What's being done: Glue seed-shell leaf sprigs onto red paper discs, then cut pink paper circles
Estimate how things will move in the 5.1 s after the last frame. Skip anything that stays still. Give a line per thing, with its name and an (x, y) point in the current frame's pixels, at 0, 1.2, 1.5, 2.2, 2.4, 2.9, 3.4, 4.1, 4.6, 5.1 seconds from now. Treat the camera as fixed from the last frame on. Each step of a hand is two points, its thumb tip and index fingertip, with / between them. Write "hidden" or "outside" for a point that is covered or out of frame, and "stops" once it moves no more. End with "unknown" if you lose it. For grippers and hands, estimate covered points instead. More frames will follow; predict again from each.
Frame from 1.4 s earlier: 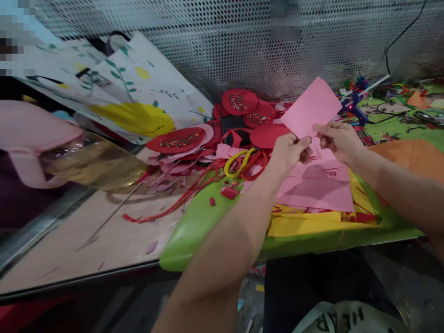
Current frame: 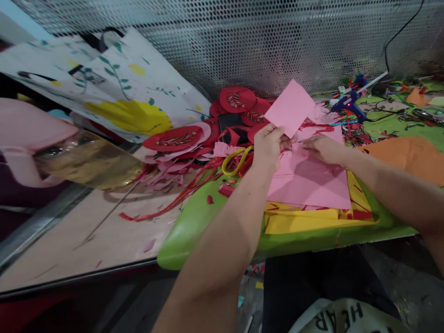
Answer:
small stack of pink paper pieces: (290, 108) (288, 108) (306, 113) (308, 114) (308, 115) (308, 115) (308, 115) (305, 105) stops
left hand: (288, 126)/(284, 127) (284, 127)/(282, 128) (298, 131)/(296, 132) (304, 130)/(300, 133) (307, 127)/(299, 134) (305, 127)/(301, 133) (307, 131)/(301, 134) (300, 125)/(297, 128) (295, 117)/(290, 131) (296, 116)/(289, 130)
right hand: (309, 150)/(300, 149) (311, 135)/(323, 135) (303, 127)/(317, 128) (310, 132)/(315, 132) (307, 131)/(313, 132) (302, 132)/(313, 133) (302, 131)/(313, 131) (299, 125)/(309, 138) (296, 134)/(309, 144) (297, 130)/(309, 143)

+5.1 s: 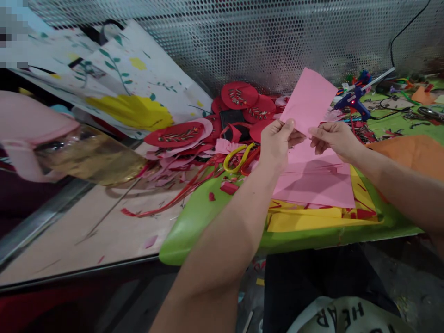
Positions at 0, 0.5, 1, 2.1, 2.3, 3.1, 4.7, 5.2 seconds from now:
small stack of pink paper pieces: (309, 101) (310, 101) (323, 107) (336, 101) (334, 102) (332, 105) (342, 94) (346, 90)
scissors with yellow and red handles: (246, 156) (246, 156) (246, 156) (259, 154) (259, 154) (192, 137) hidden hidden
left hand: (300, 112)/(292, 127) (300, 112)/(292, 127) (306, 120)/(300, 133) (254, 151)/(254, 147) (256, 162)/(250, 149) (181, 144)/(173, 128) unknown
right hand: (301, 127)/(313, 140) (301, 129)/(313, 140) (308, 119)/(311, 126) (320, 117)/(326, 116) (320, 118)/(325, 118) (319, 119)/(324, 119) (326, 105)/(329, 109) (325, 106)/(329, 109)

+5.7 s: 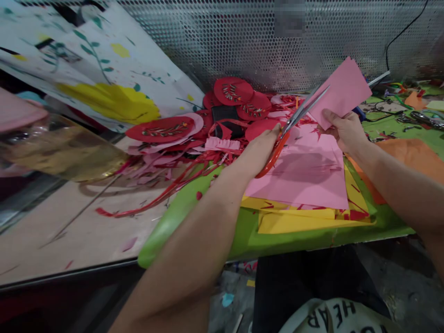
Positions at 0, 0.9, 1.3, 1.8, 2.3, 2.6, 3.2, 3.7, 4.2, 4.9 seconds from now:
small stack of pink paper pieces: (340, 93) (342, 90) (335, 95) (338, 92) (330, 98) (331, 97) (324, 107) (326, 106) (319, 114) (320, 116)
left hand: (279, 134)/(281, 133) (273, 139)/(281, 126) (272, 138)/(279, 122) (267, 142)/(279, 122) (267, 143)/(278, 119) (267, 143)/(279, 120) (269, 146)/(277, 120) (271, 145)/(282, 123) (272, 147)/(282, 123) (272, 147)/(285, 127)
right hand: (319, 108)/(323, 111) (321, 108)/(326, 109) (315, 114)/(321, 113) (317, 112)/(325, 111) (312, 121)/(319, 113) (313, 120)/(320, 112) (313, 130)/(321, 117) (314, 130)/(321, 123) (315, 138)/(315, 132) (320, 140)/(324, 137)

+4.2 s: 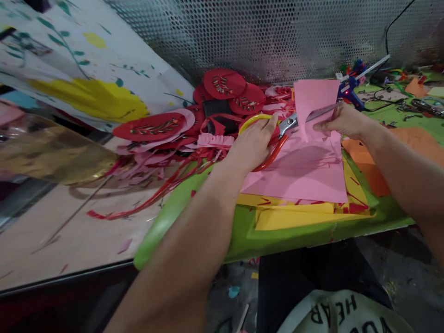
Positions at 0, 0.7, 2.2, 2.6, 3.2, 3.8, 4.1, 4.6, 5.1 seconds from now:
small stack of pink paper pieces: (316, 105) (317, 106) (308, 122) (317, 113) (328, 100) (327, 103) (325, 106) stops
scissors with yellow and red handles: (283, 128) (286, 129) (283, 141) (289, 141) (275, 133) (245, 135) (241, 131) (227, 133) (232, 136)
left hand: (268, 142)/(277, 116) (268, 141)/(281, 120) (276, 146)/(287, 127) (276, 146)/(284, 134) (268, 145)/(269, 133) (248, 142)/(241, 133) (246, 138)/(238, 126) (234, 139)/(224, 127) (238, 143)/(228, 135)
right hand: (312, 130)/(312, 123) (318, 132)/(322, 129) (313, 145)/(307, 138) unknown

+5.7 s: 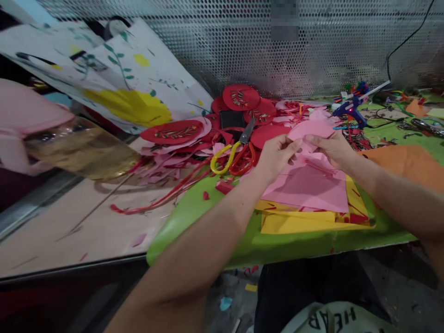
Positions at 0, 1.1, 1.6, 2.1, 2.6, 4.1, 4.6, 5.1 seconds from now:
small stack of pink paper pieces: (310, 133) (296, 129) (295, 126) (296, 128) (300, 131) (306, 139) (308, 140) (309, 134)
left hand: (310, 140)/(299, 149) (275, 129)/(271, 137) (276, 134)/(270, 136) (277, 132)/(271, 136) (283, 131)/(275, 138) (299, 145)/(289, 152) (305, 147)/(293, 156) (289, 143)/(291, 141)
right hand: (302, 138)/(308, 136) (318, 124)/(324, 129) (324, 123)/(328, 125) (317, 121)/(325, 126) (318, 123)/(328, 127) (313, 126)/(321, 130) (305, 141)/(308, 143) (310, 128)/(316, 134)

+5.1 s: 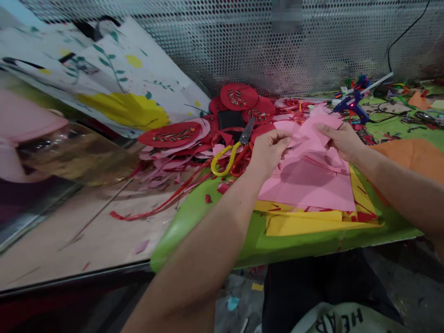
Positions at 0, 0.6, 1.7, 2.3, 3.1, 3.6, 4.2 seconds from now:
small stack of pink paper pieces: (312, 130) (310, 125) (306, 130) (300, 139) (301, 130) (300, 131) (295, 129)
left hand: (291, 140)/(292, 138) (288, 144)/(291, 122) (294, 143)/(291, 153) (297, 136)/(289, 149) (301, 128)/(297, 143) (301, 128)/(294, 143) (291, 140)/(288, 144)
right hand: (312, 124)/(318, 130) (316, 117)/(323, 124) (306, 131)/(314, 132) (310, 144)/(308, 133) (303, 141)/(327, 142) (300, 143)/(326, 146) (299, 151)/(308, 148)

